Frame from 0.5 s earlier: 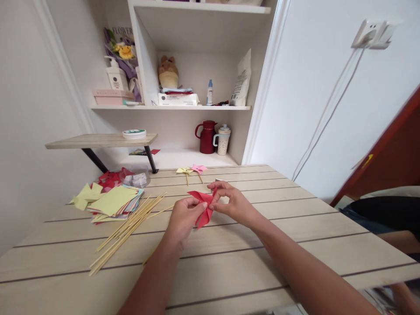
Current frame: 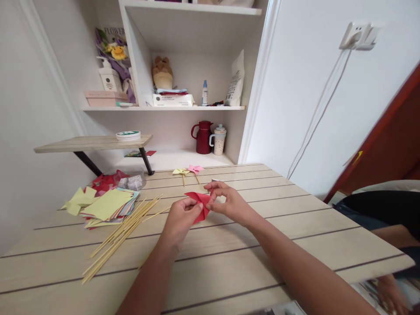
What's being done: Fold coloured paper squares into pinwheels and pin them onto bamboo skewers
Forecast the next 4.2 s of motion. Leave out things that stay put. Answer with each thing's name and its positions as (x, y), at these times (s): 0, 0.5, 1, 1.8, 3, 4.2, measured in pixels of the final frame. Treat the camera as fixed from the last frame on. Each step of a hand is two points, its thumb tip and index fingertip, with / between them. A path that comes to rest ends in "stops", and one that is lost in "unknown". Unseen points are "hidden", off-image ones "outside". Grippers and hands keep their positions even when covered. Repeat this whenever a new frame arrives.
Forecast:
red paper pinwheel: (201, 206) (198, 204) (201, 201) (214, 188) (206, 209) (191, 196)
left hand: (205, 204)/(205, 208) (203, 204)/(202, 207) (202, 204)/(205, 207) (178, 186)/(175, 180) (210, 207)/(208, 213) (189, 193)/(188, 197)
right hand: (207, 206)/(212, 208) (208, 199)/(210, 199) (204, 205)/(204, 204) (214, 189)/(213, 190) (210, 209)/(212, 211) (199, 207)/(201, 190)

